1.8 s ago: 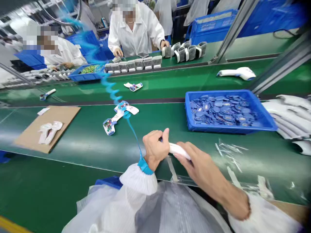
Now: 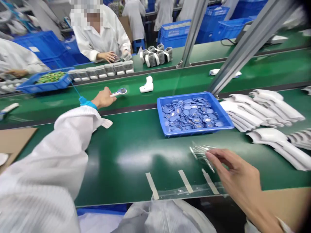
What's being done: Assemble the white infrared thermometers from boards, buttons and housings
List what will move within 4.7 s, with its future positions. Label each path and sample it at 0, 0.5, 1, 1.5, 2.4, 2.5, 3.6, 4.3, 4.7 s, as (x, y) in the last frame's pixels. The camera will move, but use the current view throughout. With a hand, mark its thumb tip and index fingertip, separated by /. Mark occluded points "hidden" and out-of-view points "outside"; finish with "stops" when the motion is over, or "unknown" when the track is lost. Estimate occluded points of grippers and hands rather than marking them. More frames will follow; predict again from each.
thermometer body with circuit board: (119, 93) (136, 161) (145, 180) (139, 164) (154, 165) (154, 165) (159, 185) (145, 190) (138, 192)
white housing shell: (273, 138) (273, 138) (273, 138) (273, 138) (273, 138) (273, 138) (192, 167) (167, 168) (155, 168)
left hand: (116, 98)/(111, 97) (151, 179)/(145, 159) (156, 165)/(150, 157) (146, 156)/(144, 152) (147, 155)/(142, 151) (147, 156)/(142, 151) (160, 156)/(162, 162) (163, 176)/(166, 171) (163, 172)/(156, 163)
right hand: (209, 154)/(208, 155) (149, 157)/(147, 152) (163, 163)/(159, 160) (181, 157)/(182, 160) (206, 151)/(198, 146) (205, 152)/(196, 146) (200, 172)/(196, 162) (141, 156)/(155, 169) (148, 140)/(152, 160)

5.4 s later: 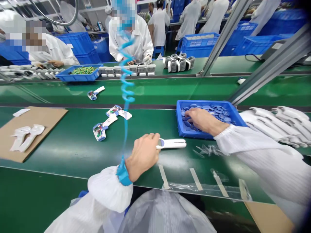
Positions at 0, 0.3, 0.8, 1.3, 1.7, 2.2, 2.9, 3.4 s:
thermometer body with circuit board: (169, 143) (148, 132) (170, 139) (173, 155) (166, 154) (162, 150) (150, 80) (189, 91)
thermometer body with circuit board: (96, 93) (96, 93) (96, 93) (96, 93) (96, 93) (96, 93) (117, 90) (131, 88)
blue oval cap: hidden (192, 123) (183, 134) (191, 160) hidden hidden hidden hidden
left hand: (156, 148)/(158, 145) (156, 134)/(152, 134) (174, 148)/(166, 148) (165, 140)/(161, 151) (160, 142)/(159, 148) (161, 130)/(154, 140) (142, 80)/(138, 87) (134, 88)/(132, 91)
right hand: (186, 117)/(187, 118) (191, 123)/(185, 119) (177, 138)/(173, 130) (179, 158)/(177, 154) (173, 150)/(173, 164) (162, 155)/(163, 155) (188, 159)/(186, 147) unknown

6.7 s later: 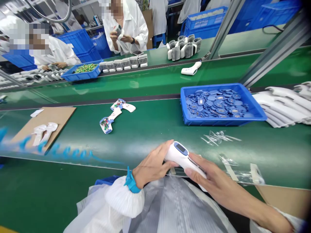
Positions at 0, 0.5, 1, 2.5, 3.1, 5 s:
thermometer body with circuit board: (185, 154) (173, 155) (173, 138) (172, 140) (178, 136) (158, 79)
white housing shell: (185, 162) (174, 154) hidden hidden hidden hidden
left hand: (179, 163)/(177, 146) (184, 158)/(182, 153) (180, 149)/(177, 142) (176, 125)/(176, 130) (180, 140)/(177, 137) unknown
right hand: (189, 170)/(182, 162) (169, 130)/(179, 147) (176, 119)/(178, 139) (181, 116)/(180, 115) (184, 135)/(180, 133) (174, 128)/(175, 127)

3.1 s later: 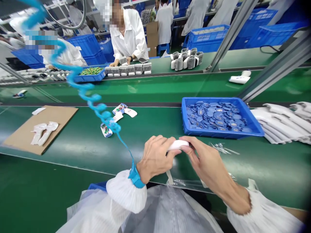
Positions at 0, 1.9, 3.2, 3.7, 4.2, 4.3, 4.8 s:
thermometer body with circuit board: (178, 146) (162, 89) stops
thermometer body with circuit board: (124, 110) hidden (183, 153) (191, 158) (178, 157) (179, 152) (182, 155)
white housing shell: hidden hidden outside outside (208, 161) (191, 162) (187, 166)
right hand: (183, 145)/(180, 143) (174, 137)/(175, 135) outside outside (210, 168)/(209, 159) (197, 166)/(197, 155) (194, 155)/(187, 160)

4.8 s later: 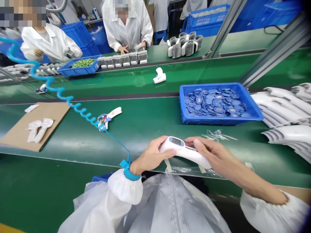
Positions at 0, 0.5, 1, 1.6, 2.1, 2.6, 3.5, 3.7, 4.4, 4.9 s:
thermometer body with circuit board: (180, 144) (180, 150) (178, 150) (180, 148) (180, 152) (182, 148) (177, 151) (170, 145) (170, 141) (163, 139)
white housing shell: (185, 153) (184, 164) (181, 166) (183, 168) (176, 166) (180, 166) (178, 162) (167, 149) (169, 141) hidden
left hand: (178, 150)/(177, 143) (170, 162)/(172, 141) (161, 161)/(162, 138) (162, 161)/(166, 139) (162, 157)/(175, 157) (168, 155)/(184, 153) (174, 163)/(169, 144) (177, 155)/(165, 147) (177, 150)/(171, 142) (160, 142)/(159, 137)
right hand: (191, 142)/(185, 148) (188, 155)/(184, 168) (186, 154)/(178, 159) (188, 154)/(179, 157) (189, 154)/(186, 166) (190, 153)/(190, 168) (182, 167)/(173, 162) (175, 142)/(171, 143) (168, 119)/(168, 137) (184, 97)/(188, 100)

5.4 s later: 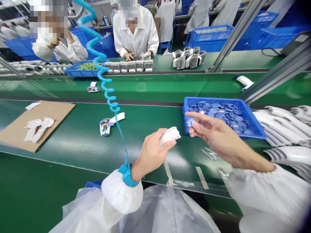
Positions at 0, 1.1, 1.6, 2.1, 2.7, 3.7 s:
thermometer body with circuit board: (168, 137) (168, 137) (186, 205) (189, 208) (176, 147) (180, 150)
blue oval cap: (190, 122) hidden hidden (204, 205) (200, 149) hidden
left hand: (174, 140)/(172, 134) (175, 139)/(173, 138) (193, 198)/(197, 202) (199, 222)/(199, 217) (187, 153)/(185, 145) (184, 150)/(181, 147)
right hand: (190, 121)/(186, 116) (188, 141)/(186, 136) (196, 197)/(180, 193) (208, 194)/(194, 183) (203, 143)/(194, 142) (193, 149)/(184, 145)

